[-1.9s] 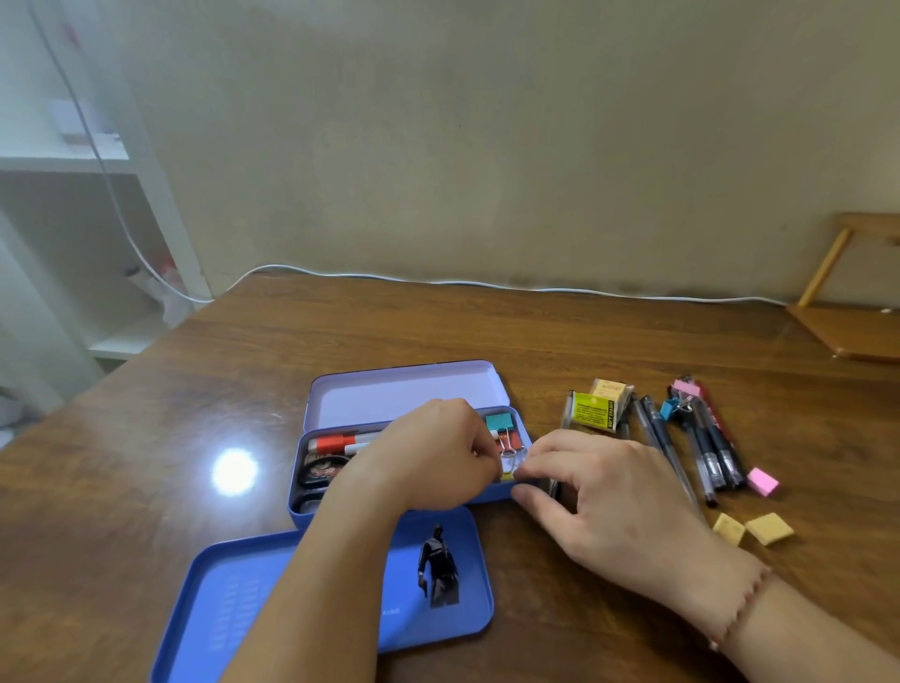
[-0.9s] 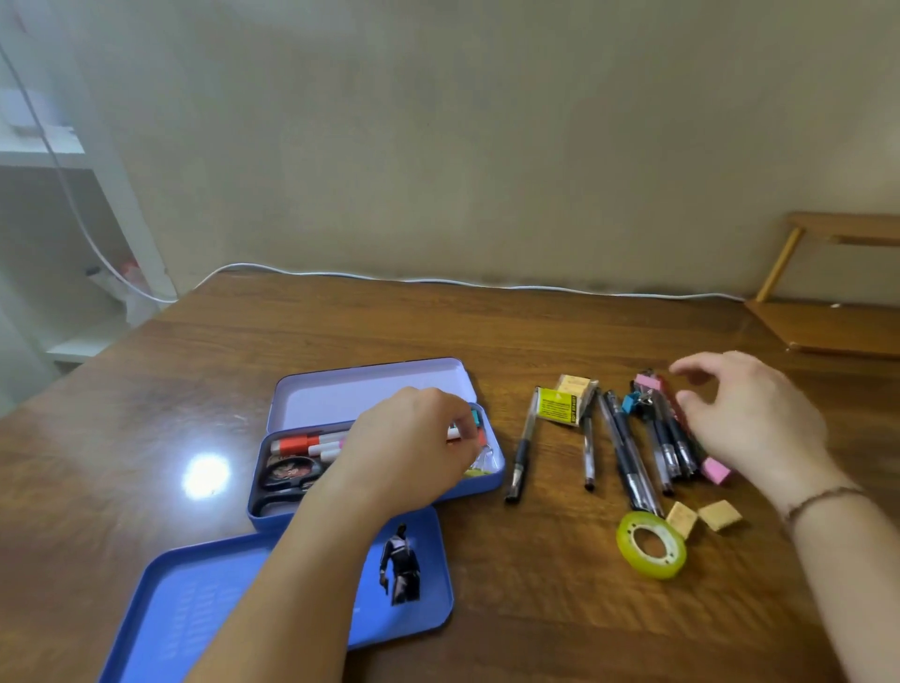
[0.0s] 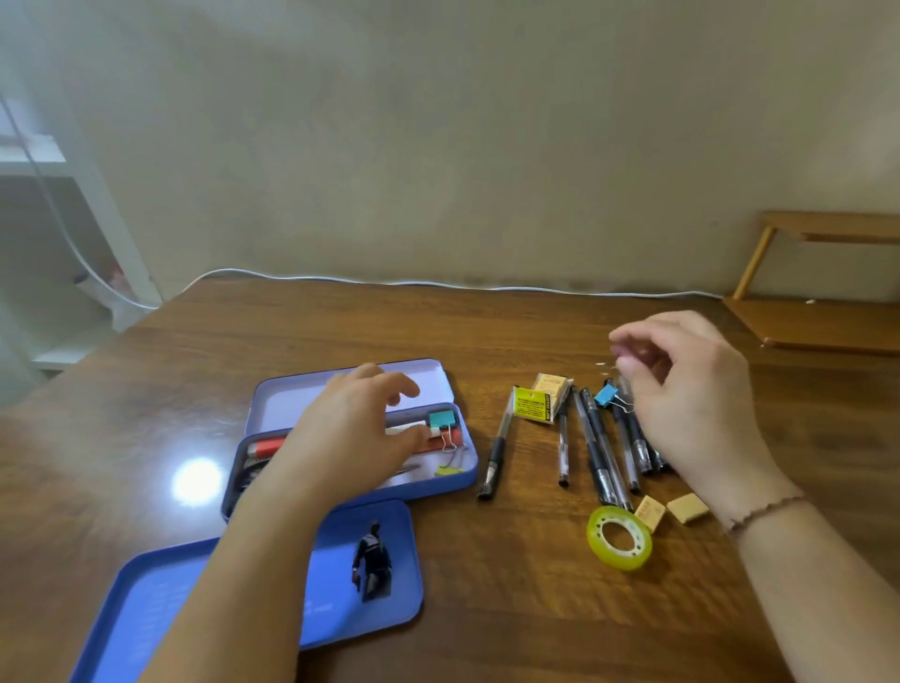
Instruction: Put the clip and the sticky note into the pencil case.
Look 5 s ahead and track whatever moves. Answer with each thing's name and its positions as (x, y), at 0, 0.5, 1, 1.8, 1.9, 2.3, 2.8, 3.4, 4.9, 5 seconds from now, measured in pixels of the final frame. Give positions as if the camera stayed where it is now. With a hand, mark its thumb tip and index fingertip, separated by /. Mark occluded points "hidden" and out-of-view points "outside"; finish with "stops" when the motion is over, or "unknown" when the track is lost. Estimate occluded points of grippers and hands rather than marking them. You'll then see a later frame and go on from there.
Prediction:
pink binder clip: (619, 352) (450, 413) (451, 433) stops
blue binder clip: (606, 396) (606, 396) (606, 396) (606, 396) (606, 398) (474, 414) (433, 450) (426, 466) (414, 470) (414, 470)
yellow sticky note pack: (541, 399) (541, 399) (541, 399) (541, 399) (541, 399) (541, 399) (541, 399) (536, 400) (394, 433) (342, 437)
left hand: (427, 419)/(422, 388) (463, 434)/(457, 437) (450, 431)/(431, 446) (452, 429)/(445, 437) (437, 415)/(436, 426) (471, 418)/(479, 413) (436, 428)/(432, 436) (440, 430)/(429, 433) (251, 512)/(234, 427) (241, 516)/(230, 445)
right hand: (621, 357)/(612, 332) (454, 411)/(457, 416) (560, 352)/(555, 359) (608, 395)/(617, 389) (611, 392)/(616, 392) (475, 426)/(468, 419) (503, 387)/(499, 378) (544, 400)/(548, 377) (422, 425)/(408, 410) (374, 420)/(359, 403)

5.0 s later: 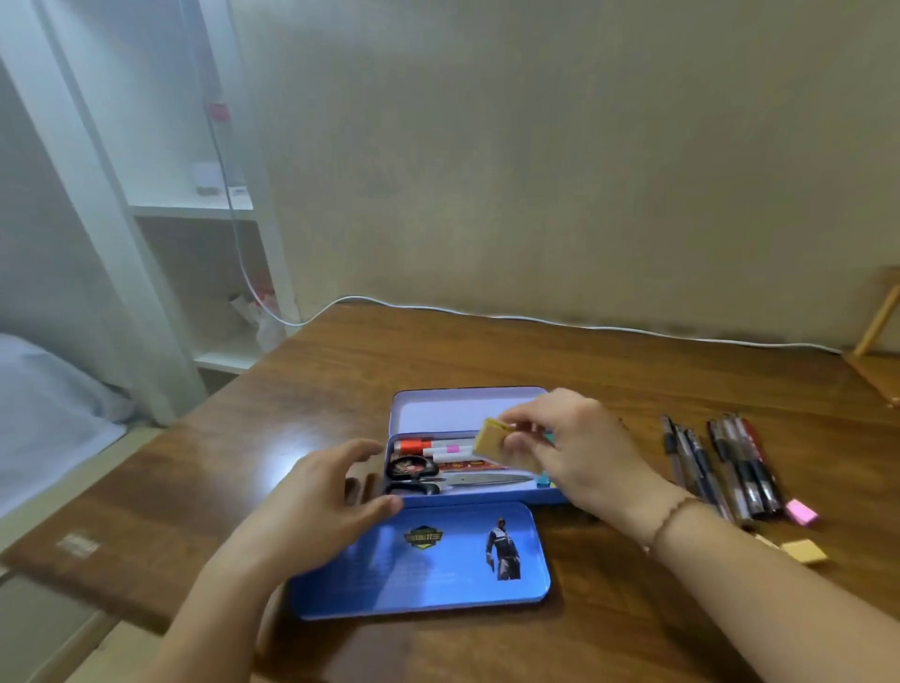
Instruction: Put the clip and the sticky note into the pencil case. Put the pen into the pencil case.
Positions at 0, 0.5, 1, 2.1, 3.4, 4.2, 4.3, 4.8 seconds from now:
yellow sticky note pack: (495, 439) (468, 481) (499, 486) hidden hidden hidden hidden hidden
blue pencil case tray: (422, 560) (420, 560) (518, 623) (674, 622) stops
black gel pen: (697, 482) (697, 482) (697, 482) (699, 462) (652, 569) (646, 563) stops
black gel pen: (676, 458) (676, 458) (676, 458) (676, 458) (661, 461) (632, 569) (632, 572) (631, 584)
left hand: (404, 495)/(392, 439) (380, 603)/(370, 493) outside/(470, 549) (591, 551)/(581, 546) (606, 557)/(616, 550) (604, 569)/(610, 541) (602, 576)/(609, 545) (597, 583)/(609, 546)
right hand: (508, 432)/(496, 416) (473, 457)/(459, 446) (763, 454)/(759, 451) (730, 476)/(741, 488) (700, 474)/(709, 488) (700, 586)/(710, 579) (698, 594)/(706, 578) (685, 599)/(698, 577)

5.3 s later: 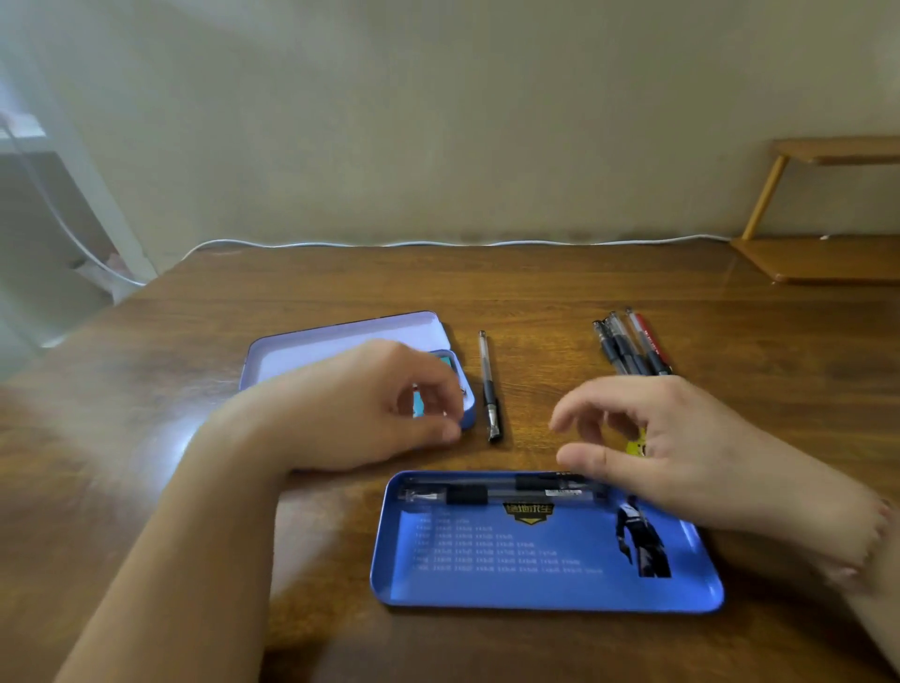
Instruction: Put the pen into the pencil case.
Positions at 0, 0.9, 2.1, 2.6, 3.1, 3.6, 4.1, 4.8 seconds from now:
black gel pen: (488, 386) (537, 415) (506, 510) stops
black gel pen: hidden hidden hidden (642, 363) (532, 371) (494, 522) stops
left hand: (463, 430)/(464, 419) (473, 394)/(482, 387) (494, 522)/(495, 468) (512, 437)/(494, 428) (486, 364)/(492, 354) (466, 480)/(464, 460) (460, 525)/(477, 465) (480, 534)/(496, 469)
right hand: (558, 453)/(544, 435) (552, 411)/(559, 414) (605, 377)/(626, 394) (629, 385)/(669, 409) (614, 392)/(604, 399) (578, 540)/(576, 534) (562, 543)/(571, 520) (614, 386)/(653, 400)

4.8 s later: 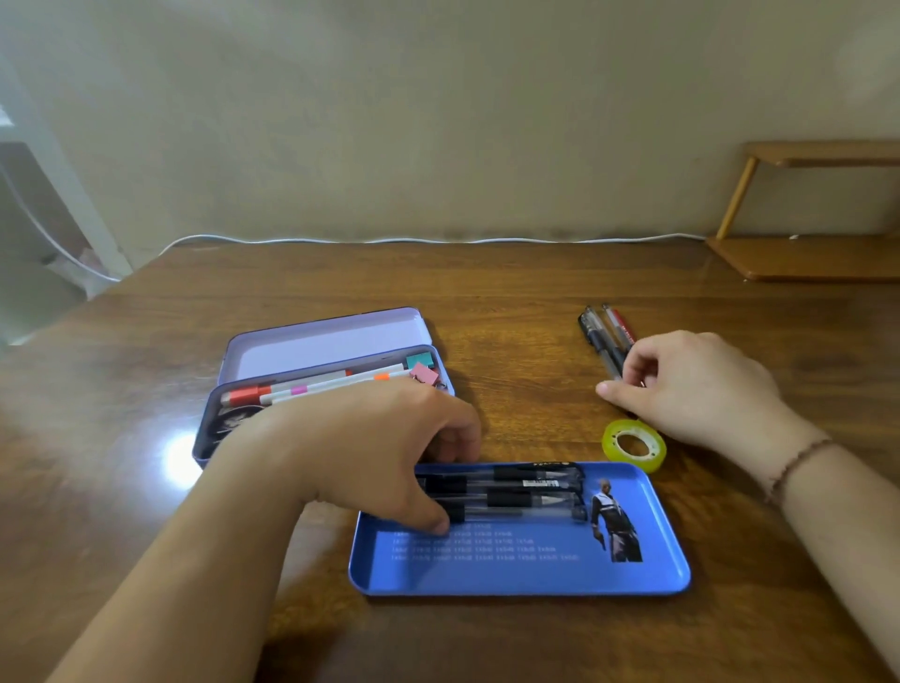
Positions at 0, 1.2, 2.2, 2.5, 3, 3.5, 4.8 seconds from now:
black gel pen: (603, 351) (507, 373) (493, 549) (486, 532) stops
black gel pen: (610, 339) (610, 339) (610, 339) (610, 339) (617, 347) (511, 319) (485, 549)
left hand: (459, 524)/(475, 460) (537, 371)/(496, 437) (483, 515)/(507, 496) (488, 533)/(500, 497) (511, 478)/(498, 466) (488, 326)/(494, 272) (462, 549)/(509, 440)
right hand: (591, 379)/(628, 392) (573, 359)/(577, 299) (558, 562)/(573, 510) (547, 538)/(581, 506) (611, 381)/(653, 393) (582, 331)/(576, 374) (531, 580)/(536, 547)

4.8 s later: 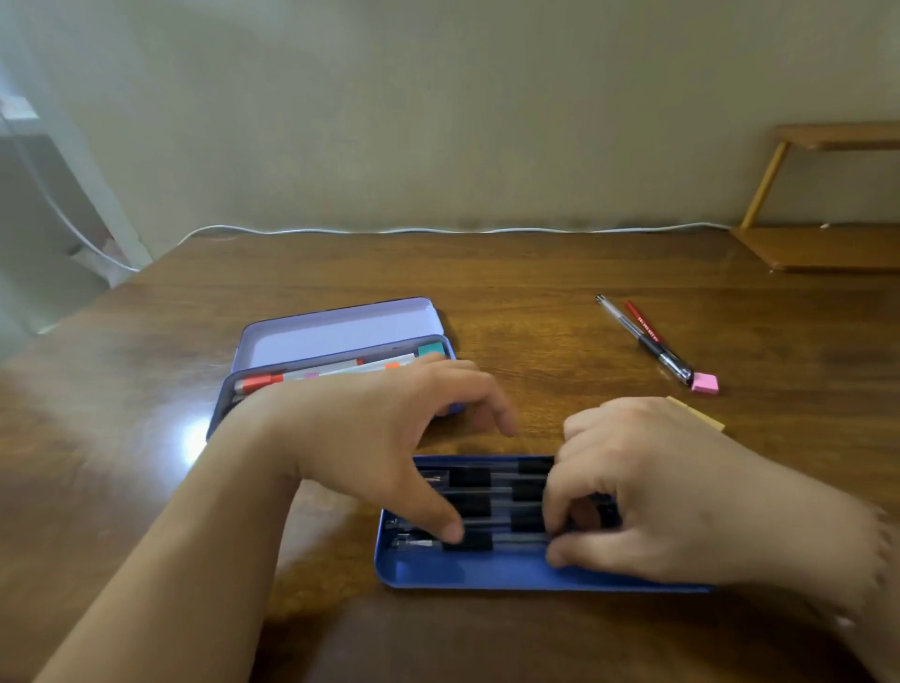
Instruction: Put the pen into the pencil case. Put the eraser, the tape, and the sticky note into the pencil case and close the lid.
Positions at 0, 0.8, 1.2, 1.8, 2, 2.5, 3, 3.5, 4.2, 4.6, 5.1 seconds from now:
blue pencil case tray: (543, 525) (543, 525) (543, 525) (543, 525) (543, 525) (543, 525) (543, 525) (543, 525) (541, 524) (524, 518) (505, 518)
black gel pen: (644, 339) (642, 335) (582, 324) (500, 548) stops
red pencil: (648, 328) (648, 328) (648, 328) (648, 328) (648, 328) (643, 322) (562, 348) (487, 552) (456, 573) stops
tan eraser: (706, 420) (706, 420) (706, 420) (706, 420) (706, 420) (706, 420) (706, 420) (706, 420) (706, 420) (689, 418) (605, 442)
left hand: (472, 540)/(521, 430) (498, 442)/(493, 414) (457, 310)/(450, 296) (490, 558)/(527, 464) (478, 554)/(521, 464) (505, 448)/(501, 424) (474, 394)/(464, 385) (472, 385)/(470, 378) (563, 583)/(595, 454) (555, 597)/(608, 457) (532, 601)/(588, 448)
right hand: (542, 573)/(547, 540) (649, 367)/(686, 373) (630, 355)/(654, 350) (586, 581)/(596, 531) (586, 581)/(594, 532) (649, 344)/(643, 345) (606, 376)/(606, 365) (546, 555)/(543, 539) (694, 401)/(651, 379) (672, 427)/(643, 412) (612, 463)/(603, 444)

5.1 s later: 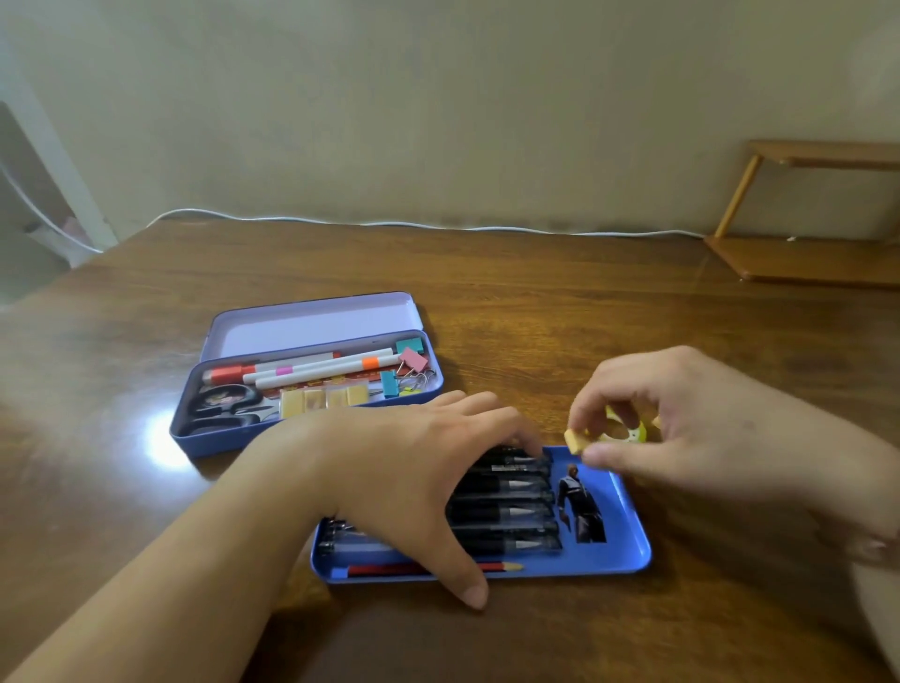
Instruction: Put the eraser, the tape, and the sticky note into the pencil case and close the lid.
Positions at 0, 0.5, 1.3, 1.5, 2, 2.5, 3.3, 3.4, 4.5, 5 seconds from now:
tan eraser: (578, 441) (592, 542) (620, 557) (621, 555) (608, 554) stops
tan eraser: hidden hidden (686, 414) (644, 495) (630, 536) stops
yellow tape roll: (622, 427) (622, 427) (622, 427) (622, 427) (622, 427) (619, 430) (597, 479) (596, 478) stops
small pink block: (672, 386) (672, 386) (672, 386) (672, 386) (672, 386) (672, 386) (672, 386) (672, 386) (672, 386) (659, 404)
left hand: (502, 598)/(562, 446) (503, 599)/(564, 450) (610, 553)/(622, 544) (595, 554)/(608, 555) (588, 556)/(601, 557) (531, 421)/(547, 421) (530, 452)/(554, 443) (537, 463)/(561, 447) (551, 515)/(575, 443) (530, 575)/(588, 430)
right hand: (585, 461)/(576, 443) (582, 563)/(559, 519) (669, 407)/(663, 413) (633, 474)/(604, 489) (600, 519)/(581, 511) (616, 447)/(579, 401) (590, 510)/(541, 436) (587, 506)/(543, 431) (661, 382)/(613, 359) (632, 413)/(614, 389)

